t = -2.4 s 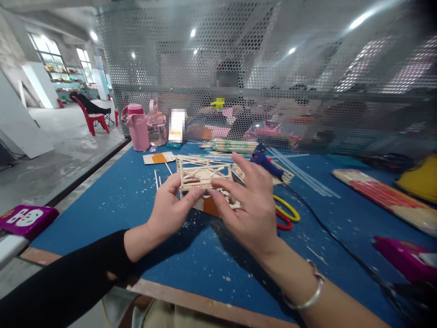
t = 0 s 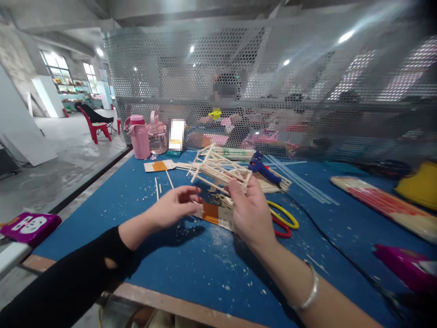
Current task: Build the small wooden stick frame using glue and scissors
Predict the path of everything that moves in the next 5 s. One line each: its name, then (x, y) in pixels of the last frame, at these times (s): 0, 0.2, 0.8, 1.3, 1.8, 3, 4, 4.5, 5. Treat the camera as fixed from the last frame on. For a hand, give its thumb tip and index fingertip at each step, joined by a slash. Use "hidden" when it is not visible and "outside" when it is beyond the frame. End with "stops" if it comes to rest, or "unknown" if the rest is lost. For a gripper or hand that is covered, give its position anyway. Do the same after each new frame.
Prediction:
small wooden stick frame: (218, 170) (210, 174) (194, 172) (194, 178) (195, 177) (205, 175) (214, 172) (203, 182) (233, 171)
left hand: (203, 196)/(199, 188) (193, 176)/(199, 179) (195, 181)/(193, 196) (193, 183)/(194, 197) (192, 181)/(192, 197) (211, 192)/(209, 206) (197, 183)/(196, 190) (218, 200)/(212, 200) (173, 177)/(174, 175)
right hand: (229, 176)/(226, 172) (221, 183)/(216, 178) (201, 216)/(198, 181) (208, 202)/(198, 181) (214, 194)/(202, 174) (213, 186)/(205, 176) (220, 187)/(218, 183) (209, 196)/(206, 185) (236, 186)/(234, 172)

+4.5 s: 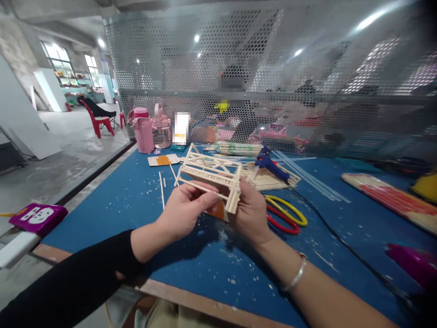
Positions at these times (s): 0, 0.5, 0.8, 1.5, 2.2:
small wooden stick frame: (210, 177) (241, 166) (219, 178) (227, 176) (219, 182)
left hand: (227, 195)/(219, 195) (178, 171)/(179, 170) (197, 182)/(193, 177) (193, 169)/(201, 163) (213, 193)/(215, 177)
right hand: (216, 191)/(212, 180) (243, 181)/(242, 167) (226, 187)/(217, 181) (227, 185)/(225, 177) (222, 190)/(219, 185)

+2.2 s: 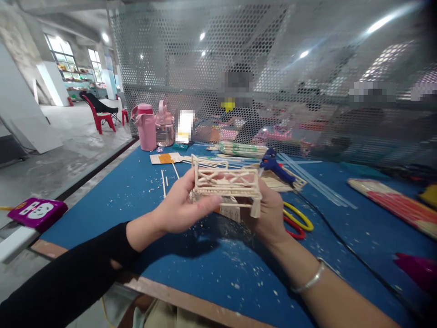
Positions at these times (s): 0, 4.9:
small wooden stick frame: (226, 183) (207, 178)
left hand: (221, 195)/(223, 178) (207, 185)/(207, 181)

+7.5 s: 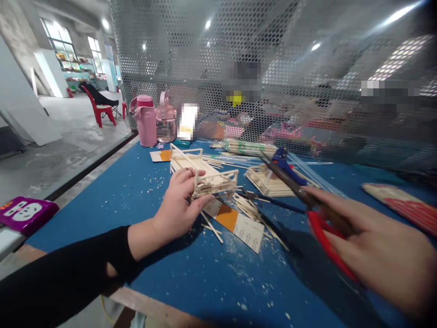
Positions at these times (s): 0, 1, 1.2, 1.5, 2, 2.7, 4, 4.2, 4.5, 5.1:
small wooden stick frame: (205, 176) (194, 169) (201, 170) (230, 197) (219, 193) (223, 197) (220, 195) (222, 198) stops
scissors with red and yellow handles: (311, 206) (266, 239) (296, 218) (291, 208) (254, 210) (275, 236) (286, 230) (291, 235) (287, 227) (282, 231)
left hand: (211, 195)/(212, 185) (207, 193)/(208, 187) (211, 195)/(212, 187) (218, 209)/(226, 196) (214, 189)/(202, 173) (210, 185)/(206, 170) (211, 181)/(203, 170) (211, 181)/(202, 169) (208, 179)/(203, 169) (212, 185)/(205, 172)
right hand: (306, 215)/(296, 189) (267, 245)/(258, 218) (280, 203)/(281, 187) (259, 205)/(257, 189) (227, 214)/(232, 196) (257, 244)/(248, 211) (251, 238)/(242, 207) (251, 242)/(239, 209) (248, 221)/(242, 210) (246, 237)/(242, 208)

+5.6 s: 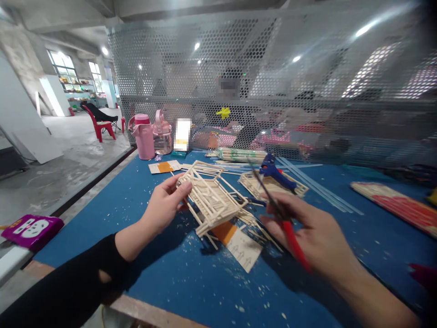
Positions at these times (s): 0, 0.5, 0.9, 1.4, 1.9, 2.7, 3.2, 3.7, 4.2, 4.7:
small wooden stick frame: (213, 200) (211, 207) stops
scissors with red and yellow handles: (281, 217) (260, 215) (244, 210) (251, 214) (266, 216) (253, 221) (253, 220) (251, 222) (254, 232) (262, 225)
left hand: (196, 182)/(195, 178) (201, 188)/(199, 179) (205, 192)/(199, 183) (204, 193)/(200, 182) (204, 193)/(200, 182) (199, 190)/(196, 182) (198, 191)/(196, 182) (198, 190)/(196, 182) (199, 191)/(196, 185) (196, 188)/(193, 186)
right hand: (264, 215)/(259, 198) (246, 215)/(232, 201) (234, 208)/(222, 197) (235, 213)/(222, 202) (253, 215)/(240, 206) (247, 219)/(231, 209) (241, 223)/(228, 210) (243, 222)/(226, 214) (232, 232)/(224, 241) (244, 238)/(236, 212)

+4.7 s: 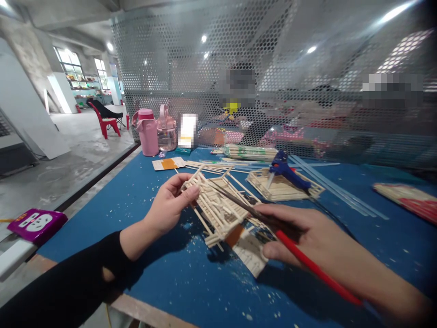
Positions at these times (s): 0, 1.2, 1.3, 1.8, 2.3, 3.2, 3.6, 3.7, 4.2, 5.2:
small wooden stick frame: (218, 205) (214, 192) (215, 192) (221, 198) (234, 206) (227, 205) (225, 201) (225, 199) (230, 199) (226, 203)
scissors with red and yellow handles: (273, 228) (283, 198) (286, 194) (272, 204) (286, 200) (275, 205) (273, 208) (274, 207) (289, 204) (308, 236)
left hand: (201, 186)/(198, 184) (205, 192)/(196, 186) (210, 200)/(201, 195) (209, 198)/(215, 195) (213, 198)/(224, 196) (219, 200)/(225, 201) (216, 199)/(210, 199) (212, 194)/(210, 197) (184, 170)/(182, 197) (208, 181)/(210, 198)
right hand: (253, 241)/(244, 212) (259, 197)/(261, 192) (264, 191)/(265, 191) (249, 200)/(251, 194) (246, 210)/(257, 191) (240, 213)/(249, 197) (238, 214)/(247, 197) (240, 212)/(247, 197) (250, 205)/(255, 185) unknown

